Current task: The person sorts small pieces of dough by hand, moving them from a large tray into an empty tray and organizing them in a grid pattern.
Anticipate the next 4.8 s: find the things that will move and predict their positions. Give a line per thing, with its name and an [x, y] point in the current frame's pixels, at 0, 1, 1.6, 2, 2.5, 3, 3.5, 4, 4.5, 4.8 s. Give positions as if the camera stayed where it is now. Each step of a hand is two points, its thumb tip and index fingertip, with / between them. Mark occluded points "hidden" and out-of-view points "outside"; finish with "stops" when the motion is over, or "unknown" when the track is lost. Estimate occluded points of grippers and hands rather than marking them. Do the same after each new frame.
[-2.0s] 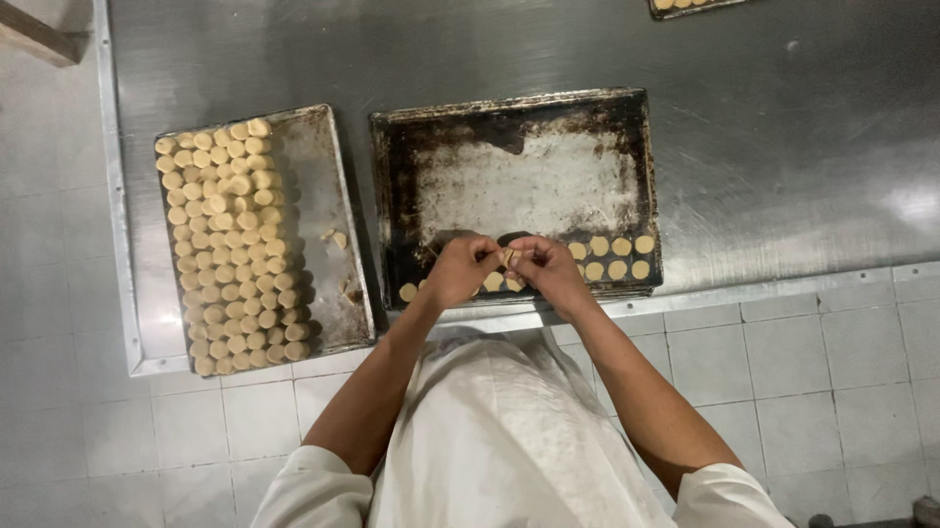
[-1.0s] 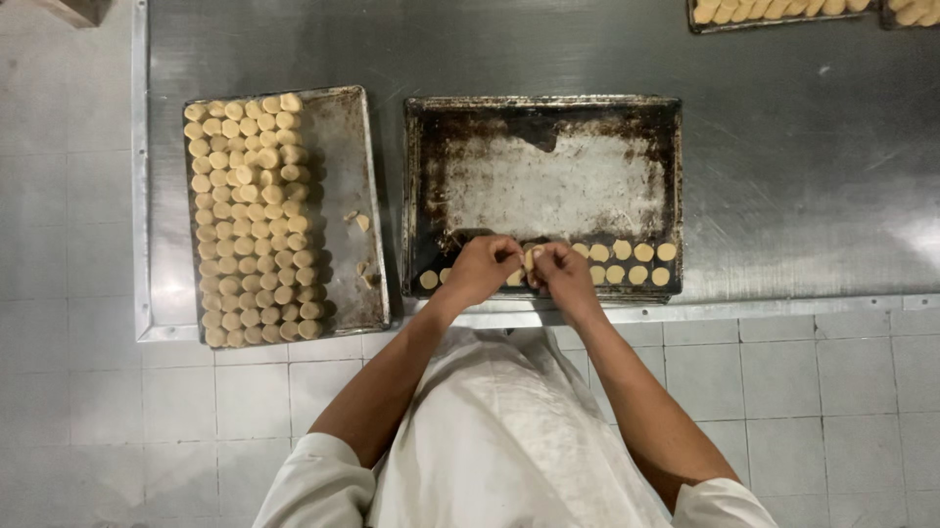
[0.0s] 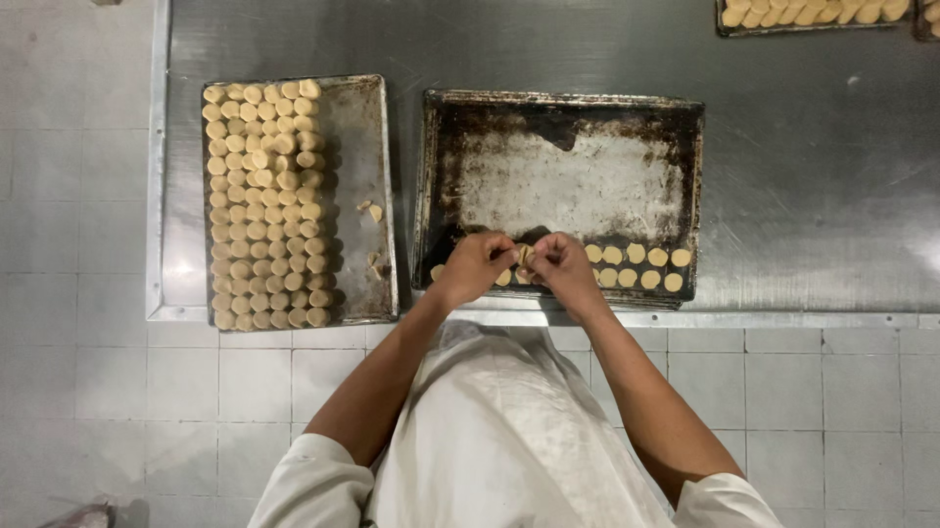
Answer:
small stack of dough discs: [524, 257] [478, 251] hidden hidden hidden hidden hidden hidden hidden hidden
handful of dough discs: hidden hidden hidden hidden [345, 164] [355, 169] [370, 194] [375, 204] [377, 222] [446, 227]
left hand: [516, 253]/[515, 254] [473, 251]/[466, 250] [381, 258]/[378, 253] [343, 293]/[343, 287] [331, 327]/[331, 320] [333, 339]/[334, 329] [335, 340]/[334, 329] [335, 344]/[335, 332] [359, 239]/[359, 237] [404, 226]/[404, 227]
right hand: [530, 255]/[537, 252] [483, 260]/[483, 258] [472, 264]/[471, 261] [420, 234]/[416, 228] [362, 169]/[332, 154] [358, 180]/[353, 173] [372, 219]/[366, 185] [378, 217]/[373, 200] [380, 230]/[376, 218] [433, 210]/[433, 215]

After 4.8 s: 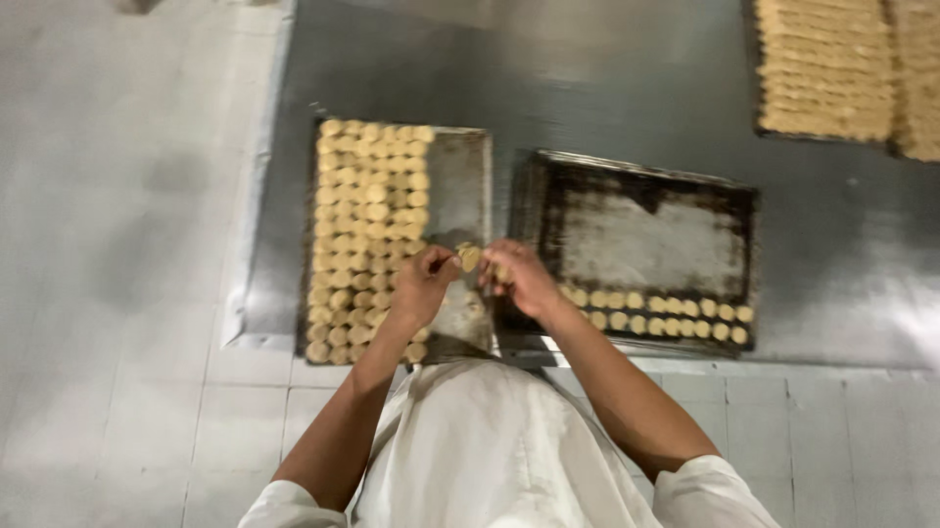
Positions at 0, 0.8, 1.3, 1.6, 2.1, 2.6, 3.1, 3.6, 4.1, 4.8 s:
handful of dough discs: [496, 268] [567, 262] [567, 267] [566, 264] [608, 263] [623, 257] [629, 269] [639, 268] [652, 274] [683, 279]
left hand: [456, 261]/[454, 262] [538, 263]/[521, 264] [540, 260]/[539, 260] [565, 263]/[556, 261] [560, 260]/[556, 258] [616, 258]/[612, 257] [597, 254]/[592, 252] [634, 266]/[627, 266] [647, 273]/[641, 270] [677, 281]/[663, 276]
right hand: [487, 250]/[485, 255] [570, 265]/[573, 266] [568, 264]/[566, 267] [569, 263]/[565, 267] [594, 263]/[596, 253] [621, 264]/[622, 246] [634, 269]/[623, 258] [634, 273]/[638, 276] [656, 277]/[657, 279] [682, 282]/[677, 283]

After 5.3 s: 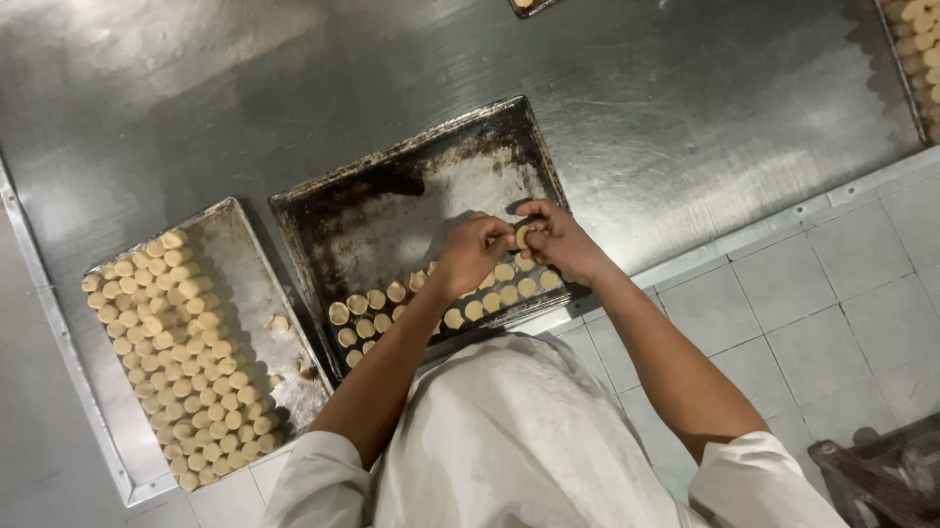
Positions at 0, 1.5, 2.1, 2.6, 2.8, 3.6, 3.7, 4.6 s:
handful of dough discs: [524, 236] [593, 197] [562, 207] [579, 211] [555, 209] [535, 210] [532, 216] [496, 227]
left hand: [511, 238]/[509, 235] [563, 202]/[552, 205] [550, 212]/[551, 212] [526, 202]/[522, 205] [539, 216]/[537, 217] [523, 221]/[517, 221] [523, 221]/[522, 221] [482, 229]/[478, 232]
right hand: [525, 236]/[518, 214] [588, 206]/[588, 185] [560, 216]/[555, 195] [574, 212]/[579, 199] [557, 216]/[552, 199] [542, 220]/[536, 203] [531, 225]/[527, 206] [505, 223]/[504, 229]

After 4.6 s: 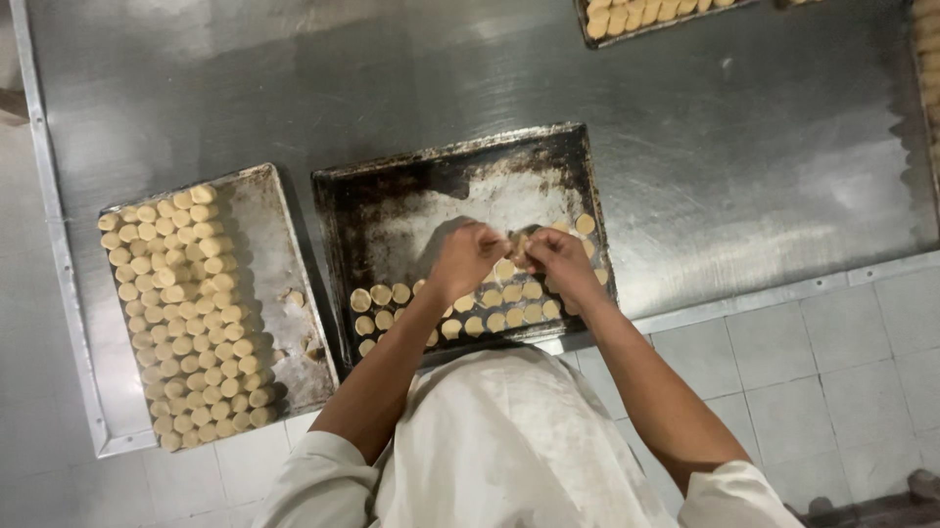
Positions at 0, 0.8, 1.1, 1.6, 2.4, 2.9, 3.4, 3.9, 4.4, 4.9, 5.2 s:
handful of dough discs: hidden hidden hidden [241, 306] [317, 301] [375, 292] [504, 223] [466, 255] [459, 261] [463, 255] [452, 266]
left hand: [507, 246]/[501, 248] [439, 272]/[418, 272] [376, 334]/[370, 339] [296, 449]/[294, 446] [282, 396]/[282, 392] [350, 311]/[350, 306] [435, 259]/[437, 259] [451, 258]/[453, 255] [441, 266]/[441, 262] [413, 250]/[418, 242] [443, 268]/[449, 264]
right hand: [528, 244]/[526, 250] [503, 251]/[499, 251] [419, 261]/[416, 254] [251, 324]/[218, 286] [305, 284]/[299, 282] [375, 302]/[365, 279] [504, 226]/[498, 210] [469, 255]/[468, 244] [457, 267]/[454, 250] [462, 258]/[457, 242] [452, 271]/[458, 270]

